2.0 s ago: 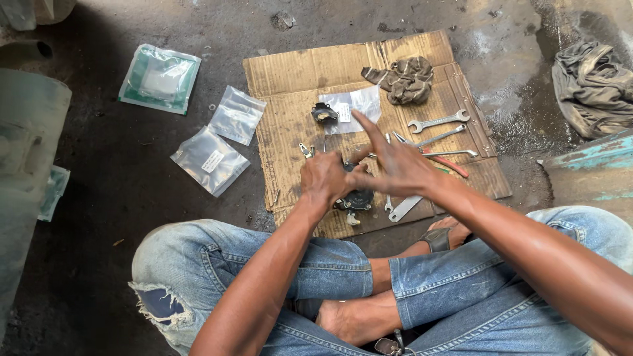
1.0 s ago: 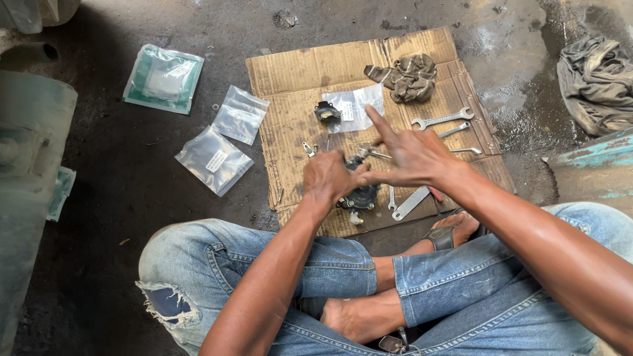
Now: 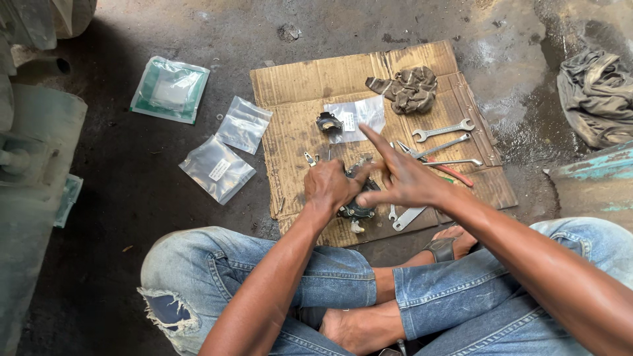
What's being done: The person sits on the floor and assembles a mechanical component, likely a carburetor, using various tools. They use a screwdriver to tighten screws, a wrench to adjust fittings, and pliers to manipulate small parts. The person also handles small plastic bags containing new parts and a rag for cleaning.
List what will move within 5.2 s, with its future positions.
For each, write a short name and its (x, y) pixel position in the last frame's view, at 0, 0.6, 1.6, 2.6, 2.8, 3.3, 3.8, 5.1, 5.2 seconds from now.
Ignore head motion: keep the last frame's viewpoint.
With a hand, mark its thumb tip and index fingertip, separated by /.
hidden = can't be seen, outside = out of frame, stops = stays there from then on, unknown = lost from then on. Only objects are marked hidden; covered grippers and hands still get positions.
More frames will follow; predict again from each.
small steel wrench: hidden hidden hidden (371, 161) (370, 163) (374, 178) (366, 182) stops
left hand: (366, 175)/(340, 182) (369, 176)/(339, 180) (366, 175)/(338, 177) (356, 175)/(334, 177) (357, 175)/(336, 177) (358, 175)/(336, 177) (356, 182)/(337, 179) (361, 173)/(338, 177) (361, 173)/(337, 177)
right hand: (355, 207)/(363, 119) (364, 198)/(373, 114) (377, 192)/(383, 126) (379, 162)/(375, 156) (373, 169)/(372, 162) (365, 169)/(362, 178) (364, 168)/(357, 177) (359, 167)/(365, 184) (360, 165)/(364, 183)

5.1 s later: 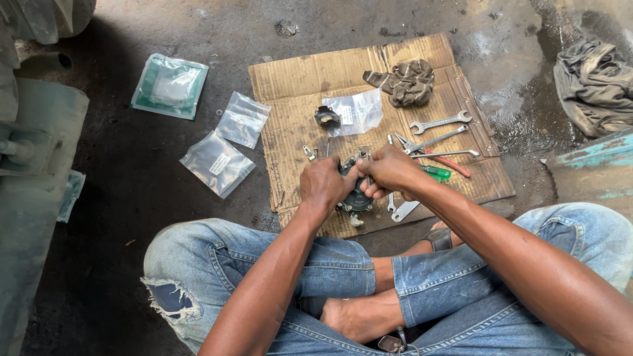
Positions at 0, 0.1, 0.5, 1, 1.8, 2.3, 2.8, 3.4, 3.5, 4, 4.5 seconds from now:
black and metal carburetor assembly: (355, 190) (356, 190) (356, 189) (350, 193) (349, 193) (348, 192) (347, 191) (350, 188) (351, 188) (348, 184) (340, 171)
small steel wrench: (367, 177) (368, 176) (372, 171) hidden hidden (376, 150) (372, 153) (367, 156) (366, 156) hidden hidden
left hand: (360, 167)/(337, 172) (360, 167)/(336, 171) (360, 167)/(338, 170) (357, 172)/(335, 166) (357, 172)/(336, 173) (358, 174)/(337, 168) (351, 169)/(337, 171) (354, 168)/(334, 171) (355, 169)/(334, 170) (347, 165)/(329, 168) (327, 146)/(317, 161)
right hand: (358, 160)/(364, 177) (359, 158)/(363, 176) (365, 160)/(374, 178) (370, 165)/(378, 166) (358, 170)/(370, 188) (374, 160)/(379, 134) (347, 196)/(340, 179) (369, 173)/(375, 164) (365, 168)/(366, 157) (362, 151)/(358, 139) (341, 167)/(349, 138)

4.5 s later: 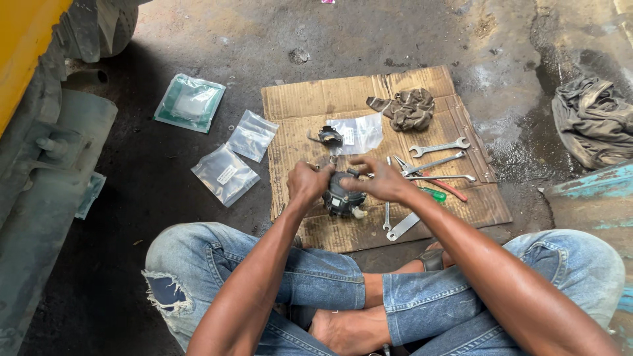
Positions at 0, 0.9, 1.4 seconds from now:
black and metal carburetor assembly: (342, 190) (342, 147) (344, 152)
left hand: (331, 166)/(322, 180) (324, 155)/(316, 147) (343, 175)/(339, 146)
right hand: (343, 186)/(353, 159) (362, 165)/(345, 129) (354, 162)/(349, 142)

